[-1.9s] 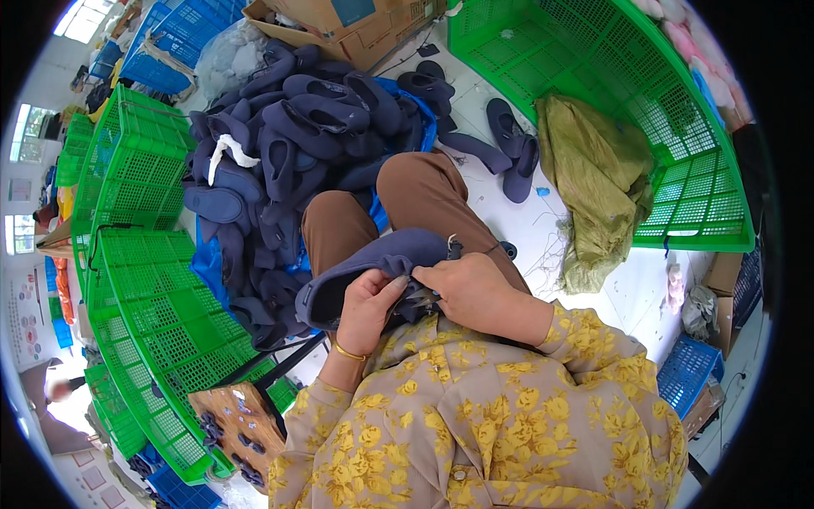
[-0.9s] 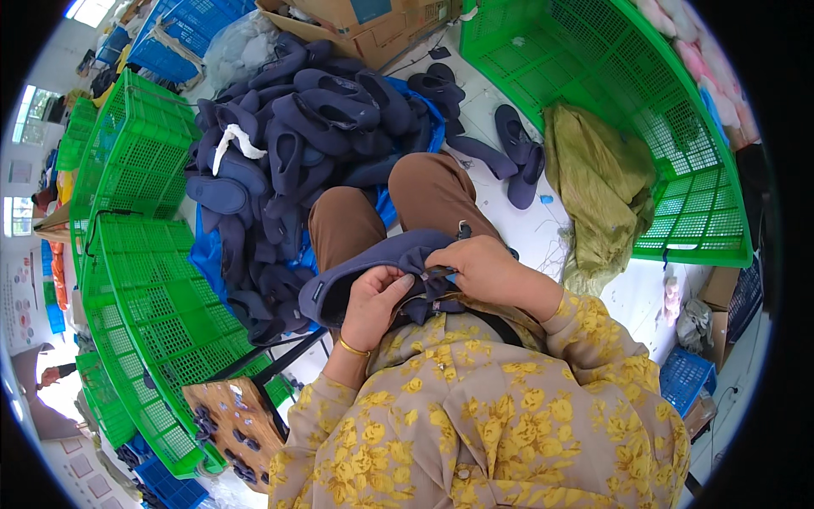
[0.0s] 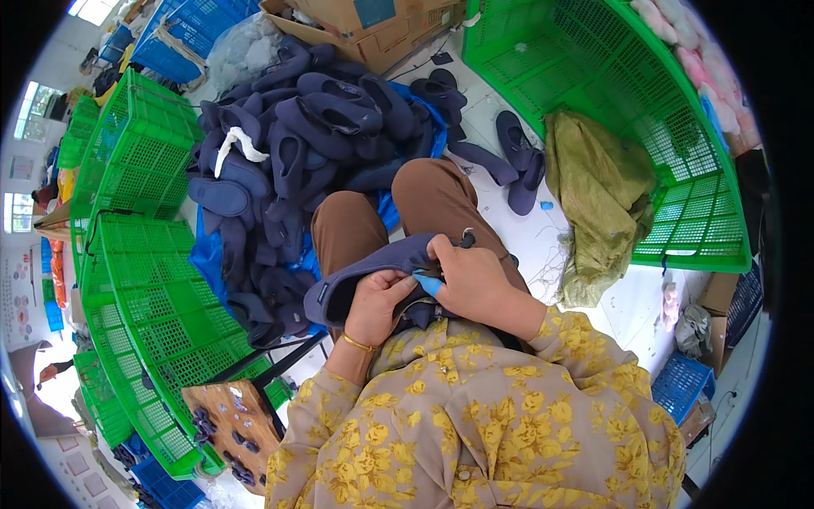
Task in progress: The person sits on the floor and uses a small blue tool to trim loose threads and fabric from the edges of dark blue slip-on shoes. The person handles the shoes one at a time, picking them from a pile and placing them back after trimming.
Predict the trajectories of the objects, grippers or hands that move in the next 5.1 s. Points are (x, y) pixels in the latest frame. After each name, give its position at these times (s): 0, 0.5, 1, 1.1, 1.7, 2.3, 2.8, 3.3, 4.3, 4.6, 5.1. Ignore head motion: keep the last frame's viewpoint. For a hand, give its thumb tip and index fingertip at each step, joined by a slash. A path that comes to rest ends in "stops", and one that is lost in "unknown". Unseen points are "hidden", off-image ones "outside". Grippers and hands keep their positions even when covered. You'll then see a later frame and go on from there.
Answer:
dark blue slip-on shoe with bow: (375, 267) (370, 269) (370, 269) (362, 275) (290, 251) (331, 260) (345, 266) (353, 266) (357, 266) stops
small dark thread snips: (455, 252) (458, 242) (429, 261) (433, 219) (544, 165) (626, 127) (387, 311) (397, 325) stops
left hand: (412, 280)/(421, 274) (413, 279)/(420, 276) (415, 283)/(419, 276) (414, 280)/(415, 278) (324, 304)/(305, 291) (354, 314)/(355, 301) (362, 334)/(352, 324) (364, 340)/(358, 329) (368, 342)/(360, 331) stops
right hand: (430, 279)/(436, 253) (432, 279)/(417, 258) (419, 291)/(403, 284) (393, 262)/(383, 253) unknown

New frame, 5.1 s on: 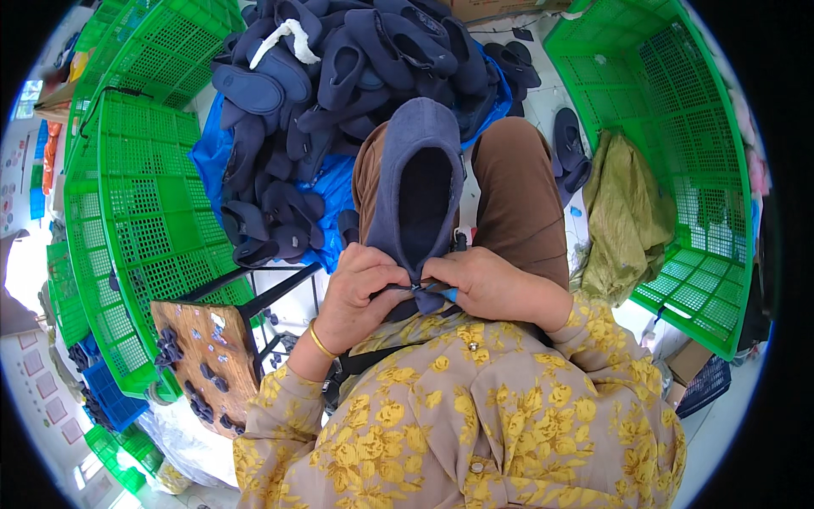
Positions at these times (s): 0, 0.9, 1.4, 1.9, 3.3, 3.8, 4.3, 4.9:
small dark thread snips: (439, 285) (449, 253) (490, 254) (452, 285) (432, 276) (424, 273) (427, 262) (539, 234)
left hand: (403, 296)/(404, 284) (398, 289)/(404, 275) (402, 293)/(402, 283) (403, 293)/(401, 284) (405, 287)/(397, 264) (403, 286)/(400, 260) (403, 284)/(397, 259) (410, 290)/(401, 278)
right hand: (445, 286)/(428, 281) (430, 291)/(418, 285) (460, 269)/(456, 261) (462, 291)/(438, 279) (439, 277)/(424, 266) (430, 280)/(412, 257) (432, 278)/(414, 270) (471, 260)/(466, 256)

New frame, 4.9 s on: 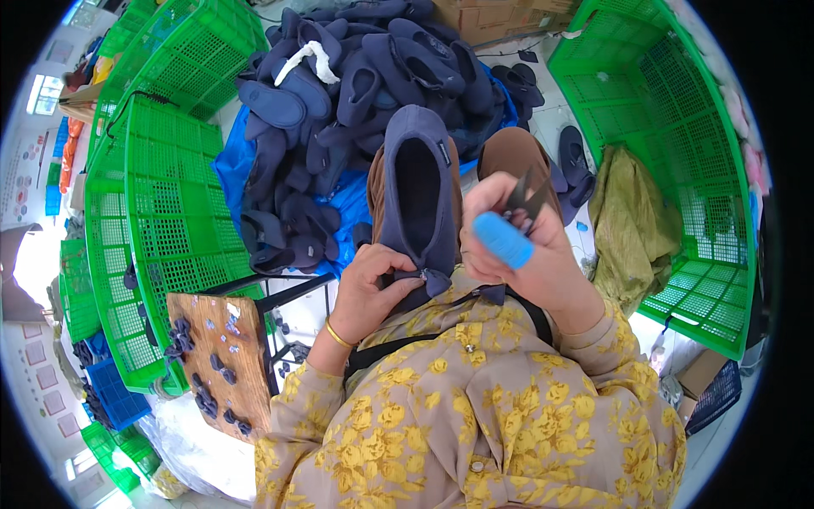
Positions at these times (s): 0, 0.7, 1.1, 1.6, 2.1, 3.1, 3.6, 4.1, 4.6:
small dark thread snips: (523, 207) (450, 283) (447, 278) (447, 278) (440, 283) (446, 271) (440, 270) (437, 266) (450, 242)
left hand: (417, 284)/(409, 271) (417, 285)/(410, 277) (416, 283)/(409, 276) (416, 283)/(410, 275) (410, 291)/(409, 281) (412, 292)/(412, 283) (411, 291)/(415, 283) (414, 292)/(416, 284) (419, 291)/(425, 283)
right hand: (465, 232)/(461, 230) (460, 291)/(443, 278) (450, 283)/(436, 274) (452, 286)/(441, 281) (447, 289)/(443, 278) (443, 290)/(434, 270) (438, 279)/(416, 261) (433, 279)/(423, 266) (432, 252)/(416, 235)

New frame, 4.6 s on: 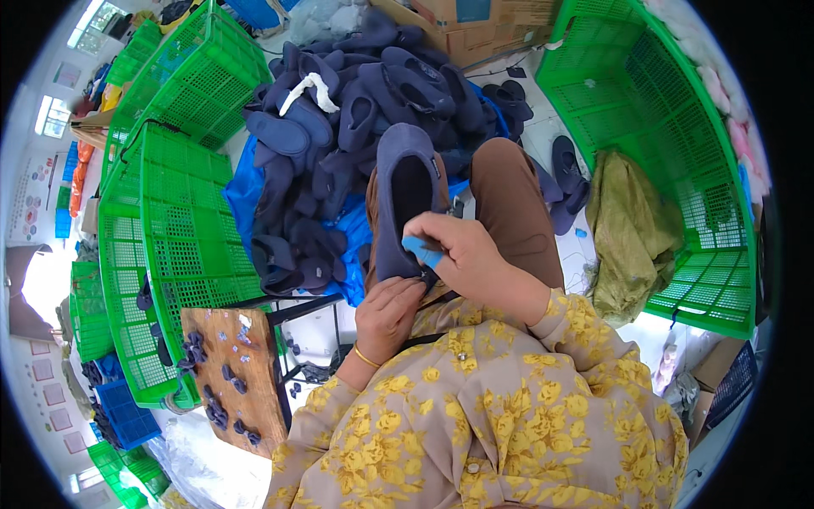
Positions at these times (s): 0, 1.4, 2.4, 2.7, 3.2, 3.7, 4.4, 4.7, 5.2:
dark blue slip-on shoe with bow: (408, 210) (409, 209) (460, 211) (466, 215) (465, 216) (463, 209) (453, 220) stops
small dark thread snips: (440, 244) (443, 258) (564, 242) (550, 246) (505, 208) (510, 200) (519, 208) (520, 214) (516, 214)
left hand: (417, 296)/(422, 287) (414, 296)/(418, 286) (485, 224)/(470, 222) (455, 186)/(453, 191) (465, 186)/(470, 186) (463, 218)/(446, 223) (295, 154)/(302, 190) (295, 162)/(297, 187) (426, 185)/(423, 178)
right hand: (425, 255)/(408, 239) (423, 268)/(412, 253) (536, 243)/(531, 233) (529, 241)/(524, 237) (502, 217)/(500, 193) (493, 199)/(504, 199) (501, 201)/(507, 206) (499, 206)/(504, 210) (498, 204)/(501, 212)

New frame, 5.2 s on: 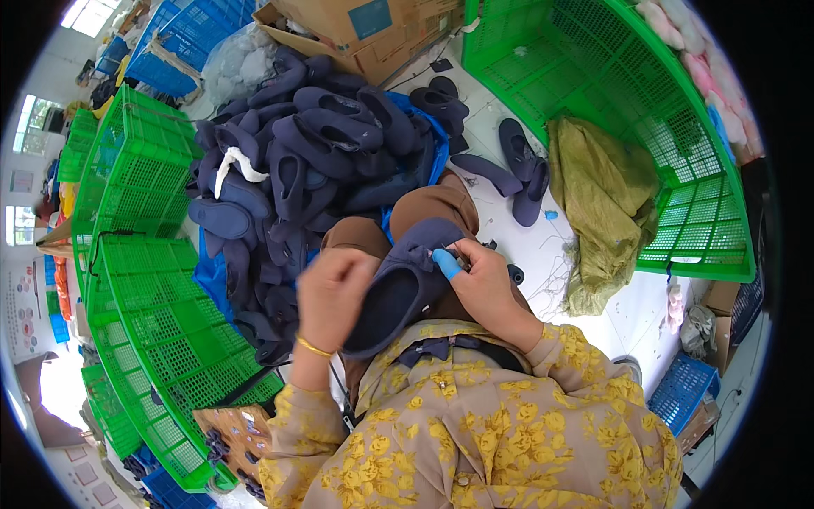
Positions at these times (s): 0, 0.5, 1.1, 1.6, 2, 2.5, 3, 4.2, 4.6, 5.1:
dark blue slip-on shoe with bow: (401, 288) (417, 278) (407, 287) (410, 282) (404, 278) (409, 281) (421, 289) (436, 280) stops
small dark thread snips: (463, 260) (457, 264) (461, 264) (576, 280) (563, 276) (541, 269) (506, 258) (526, 275) (467, 285) (465, 285)
left hand: (358, 263)/(354, 256) (417, 271)/(414, 268) (402, 256)/(394, 261) (404, 239)/(404, 242) (393, 235)/(395, 239) (408, 240)/(409, 248) (432, 251)/(430, 261) (436, 272)/(426, 258) (423, 261)/(422, 259) (423, 261)/(423, 259)
right hand: (440, 256)/(447, 259) (437, 265)/(441, 261) (439, 263)/(444, 260) (569, 280)/(569, 278) (671, 334)/(669, 335) (465, 288)/(465, 279) (455, 262)/(486, 278) (520, 281)/(515, 271) (456, 291)/(449, 287) (456, 291)/(447, 289)

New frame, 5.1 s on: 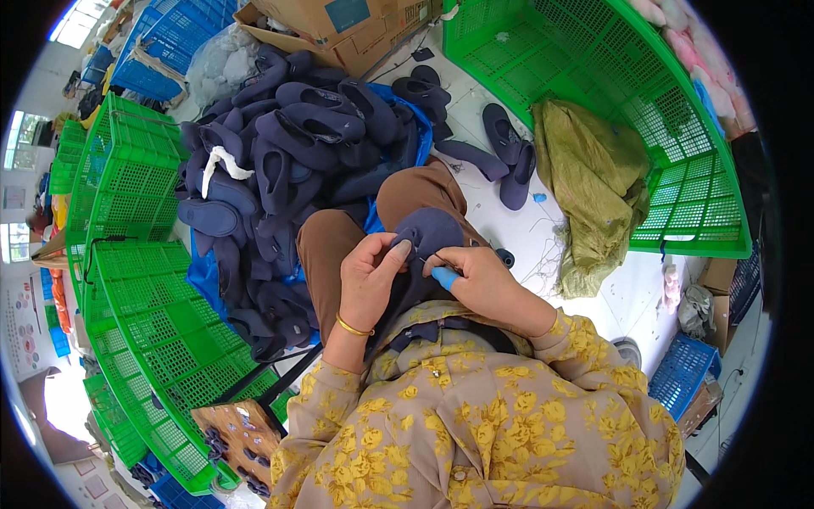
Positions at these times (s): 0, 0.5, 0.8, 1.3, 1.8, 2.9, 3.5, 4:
small dark thread snips: (449, 267) (449, 266) (448, 264) (447, 269) (446, 270) (448, 267) (436, 263) (425, 260)
right hand: (440, 274)/(431, 272) (438, 273)/(429, 267) (440, 273)/(430, 263) (449, 279)/(438, 266) (451, 283)/(439, 268) (441, 278)/(437, 265) (421, 266)/(421, 248) (435, 269)/(423, 253)

